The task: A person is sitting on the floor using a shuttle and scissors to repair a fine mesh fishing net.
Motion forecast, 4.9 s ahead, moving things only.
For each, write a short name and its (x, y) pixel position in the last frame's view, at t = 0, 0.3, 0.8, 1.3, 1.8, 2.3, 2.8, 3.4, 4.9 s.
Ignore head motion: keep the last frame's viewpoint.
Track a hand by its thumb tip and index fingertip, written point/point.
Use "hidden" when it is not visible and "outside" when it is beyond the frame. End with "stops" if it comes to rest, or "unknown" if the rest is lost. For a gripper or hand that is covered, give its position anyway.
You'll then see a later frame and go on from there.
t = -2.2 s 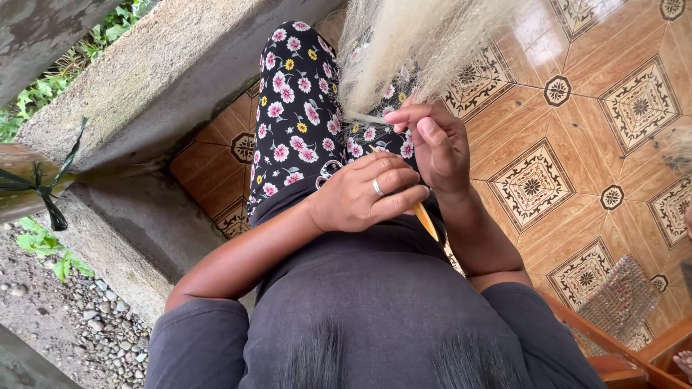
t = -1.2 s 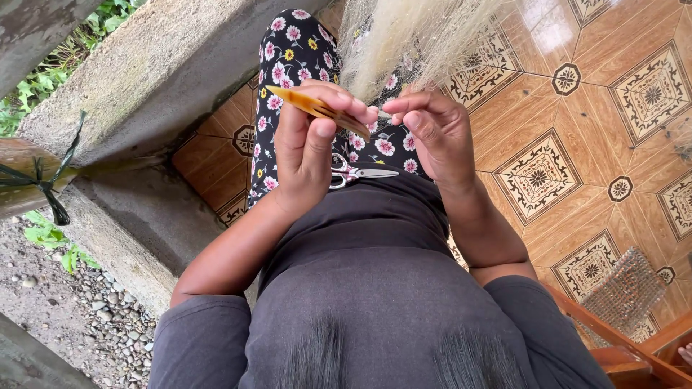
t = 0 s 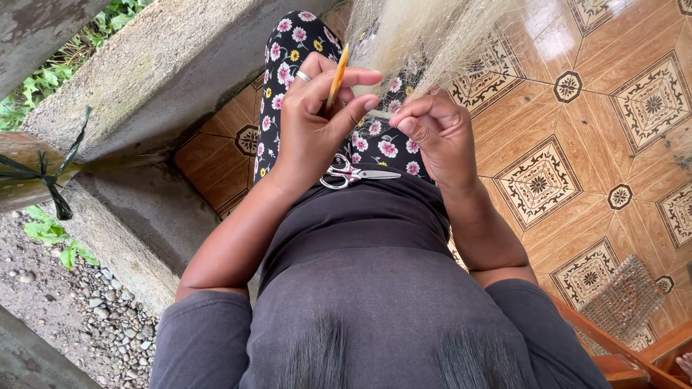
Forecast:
orange netting shuttle: (334, 91) (335, 90) (342, 91) (348, 100) (351, 111) (353, 115) (352, 112) (349, 115) (357, 86)
small pale mesh gauge stick: (382, 115) (382, 114) (381, 113) (389, 110) (389, 109) (389, 109) (388, 109) (391, 116) (406, 109)
left hand: (378, 101)/(376, 77) (380, 98)/(377, 83) (380, 95)/(380, 89) (381, 107)/(381, 105) (387, 118)/(383, 115) (386, 116)/(385, 115) (387, 125)/(384, 124) (383, 125)/(379, 126) (389, 100)/(389, 100)
right hand: (401, 126)/(402, 121) (399, 126)/(399, 122) (424, 117)/(397, 113) (432, 109)/(399, 98) (417, 116)/(384, 95) (417, 119)/(385, 97) (412, 116)/(385, 97) (401, 125)/(386, 107) (438, 101)/(439, 93)

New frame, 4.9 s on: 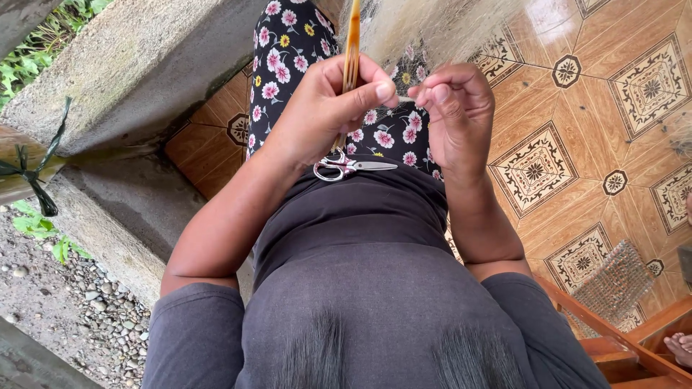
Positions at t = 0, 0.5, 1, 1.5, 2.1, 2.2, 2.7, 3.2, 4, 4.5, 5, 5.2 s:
orange netting shuttle: (350, 76) (352, 75) (347, 91) (348, 96) (348, 102) (348, 102) (360, 99) (362, 94) (355, 100) stops
fine white mesh fishing net: (427, 30) (428, 30) (425, 26) (422, 26) (428, 24) (432, 22) (444, 24) (444, 27) (437, 27) (437, 25) (432, 26) (432, 27)
left hand: (385, 91)/(384, 90) (385, 89)/(385, 88) (378, 106)/(376, 108) (385, 110)/(380, 110) (387, 121)/(381, 117) (389, 120)/(383, 116) (398, 119)/(392, 115) (401, 115)/(394, 113) (396, 118)/(390, 116) stops
right hand: (435, 91)/(437, 82) (432, 95)/(438, 83) (414, 101)/(423, 93) (410, 102)/(411, 96) (422, 100)/(425, 98) (423, 101)/(433, 102) (444, 93)/(451, 105) (439, 95)/(426, 90) (420, 100)/(411, 91) (420, 105)/(405, 102) (421, 112)/(413, 105) (423, 111)/(416, 106)

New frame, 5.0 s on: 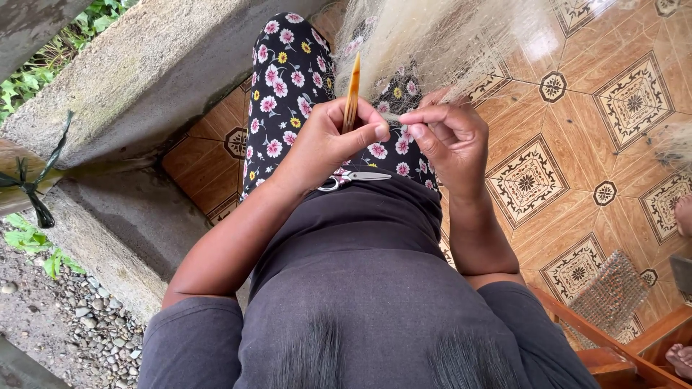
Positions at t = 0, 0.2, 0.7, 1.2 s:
orange netting shuttle: (349, 115) (350, 115) (351, 115) (335, 121)
left hand: (387, 131)/(382, 127) (389, 132)/(383, 128) (389, 138)/(383, 132) (373, 141)/(367, 132)

